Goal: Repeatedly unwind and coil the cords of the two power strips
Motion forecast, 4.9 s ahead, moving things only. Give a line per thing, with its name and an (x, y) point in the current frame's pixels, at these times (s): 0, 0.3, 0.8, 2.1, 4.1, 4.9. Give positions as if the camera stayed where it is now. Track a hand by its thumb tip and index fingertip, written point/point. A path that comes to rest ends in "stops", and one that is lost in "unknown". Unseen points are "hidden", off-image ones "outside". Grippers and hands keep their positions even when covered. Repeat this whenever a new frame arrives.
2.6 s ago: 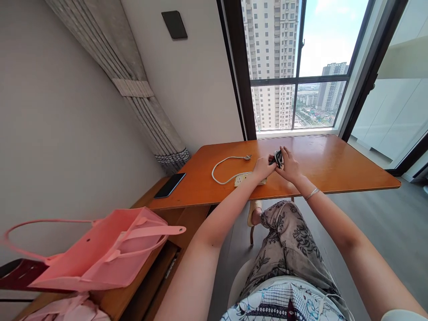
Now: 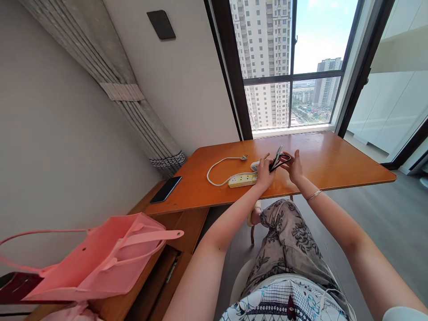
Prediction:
white power strip with white cord: (255, 166) (256, 167) (245, 166) (256, 165) (253, 161) (248, 160)
left hand: (274, 169)/(275, 163) (274, 175)/(277, 164) (259, 171)/(261, 166) (245, 167)/(245, 166) (261, 159)/(262, 162) (233, 158)/(232, 155)
right hand: (291, 149)/(282, 153) (277, 161)/(282, 155) (299, 157)/(295, 157) (283, 176)/(279, 174) (349, 116)/(342, 110) (313, 150)/(310, 143)

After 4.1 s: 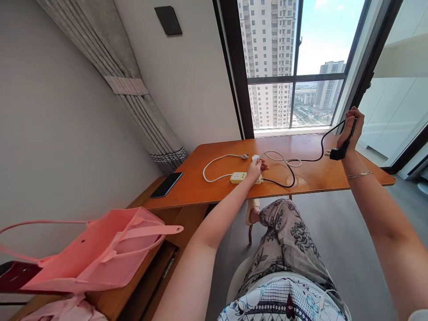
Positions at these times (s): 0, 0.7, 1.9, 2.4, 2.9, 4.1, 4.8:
cream power strip with black cord: (243, 178) (248, 178) (241, 176) (255, 175) (264, 178) (275, 170) (269, 181)
left hand: (262, 158)/(263, 162) (235, 156)/(233, 153) (271, 168)/(270, 174) (271, 146)/(271, 156) (268, 135)/(269, 145) (281, 152)/(285, 160) (272, 136)/(275, 153)
right hand: (352, 119)/(345, 113) (315, 151)/(311, 144) (326, 160)/(328, 167) (302, 146)/(297, 142) (279, 155)/(276, 153) (274, 165)/(275, 163) (284, 150)/(280, 142)

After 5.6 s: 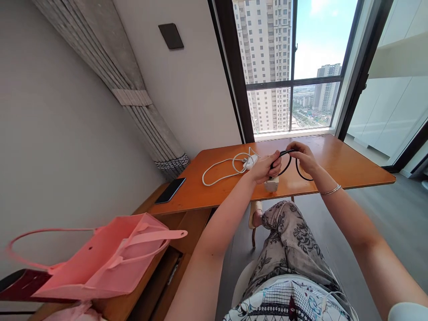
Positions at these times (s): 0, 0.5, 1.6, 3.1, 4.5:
cream power strip with black cord: (272, 184) (272, 183) (272, 191) (266, 208) (278, 220)
left hand: (281, 146)/(273, 165) (275, 148)/(269, 166) (256, 143)/(255, 163) (291, 173)/(287, 187) (275, 160)/(268, 176)
right hand: (288, 153)/(288, 152) (282, 157)/(278, 162) (281, 181)/(276, 172) (277, 187)/(284, 177) (289, 165)/(279, 170)

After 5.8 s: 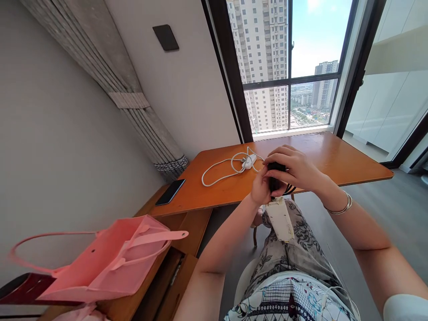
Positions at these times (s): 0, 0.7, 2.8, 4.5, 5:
cream power strip with black cord: (280, 218) (274, 211) (283, 167) (309, 146) (310, 143)
left hand: (273, 163)/(277, 173) (264, 154)/(266, 166) (271, 162)/(281, 164) (270, 173)/(271, 169) (270, 175)/(271, 172)
right hand: (265, 171)/(261, 166) (280, 161)/(276, 163) (280, 163)/(280, 162) (309, 145)/(314, 145) (310, 143)/(315, 143)

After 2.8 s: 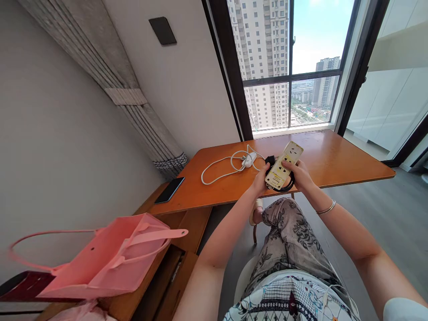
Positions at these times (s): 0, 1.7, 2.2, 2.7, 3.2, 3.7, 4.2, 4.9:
cream power strip with black cord: (284, 166) (307, 142) (307, 139) stops
left hand: (272, 161)/(282, 163) (271, 172)/(271, 168) (271, 174)/(272, 171) (271, 175)/(272, 172) (271, 175)/(273, 173) stops
right hand: (281, 162)/(282, 161) (310, 144)/(315, 144) (312, 142)/(316, 141) (311, 142)/(319, 143) (312, 143)/(326, 143) (310, 144)/(312, 144) (301, 152)/(303, 153) (301, 151)/(305, 151)

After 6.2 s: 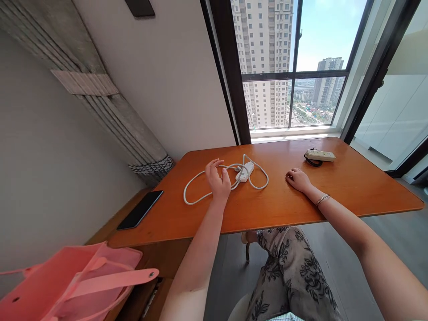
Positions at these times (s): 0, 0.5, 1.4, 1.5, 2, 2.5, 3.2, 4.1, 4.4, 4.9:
white power strip with white cord: (245, 172) (245, 174) (260, 187) (260, 183) (262, 189) (254, 188) (252, 199) (259, 206) (258, 218) (259, 231)
left hand: (225, 169)/(224, 164) (241, 177)/(242, 174) (273, 189)/(268, 182) (270, 187)/(266, 179) (259, 167)/(261, 171) (256, 161)/(260, 164) (242, 152)/(244, 160) (268, 189)/(279, 167) (266, 189)/(278, 187) (261, 171)/(262, 183)
right hand: (286, 177)/(286, 178) (286, 176)/(286, 177) (274, 158)/(269, 161) (275, 155)/(269, 158) (287, 139)/(282, 141) (283, 146)/(280, 151) (271, 172)/(271, 169) (273, 188)/(265, 186) (268, 180)/(266, 175) (282, 160)/(274, 169)

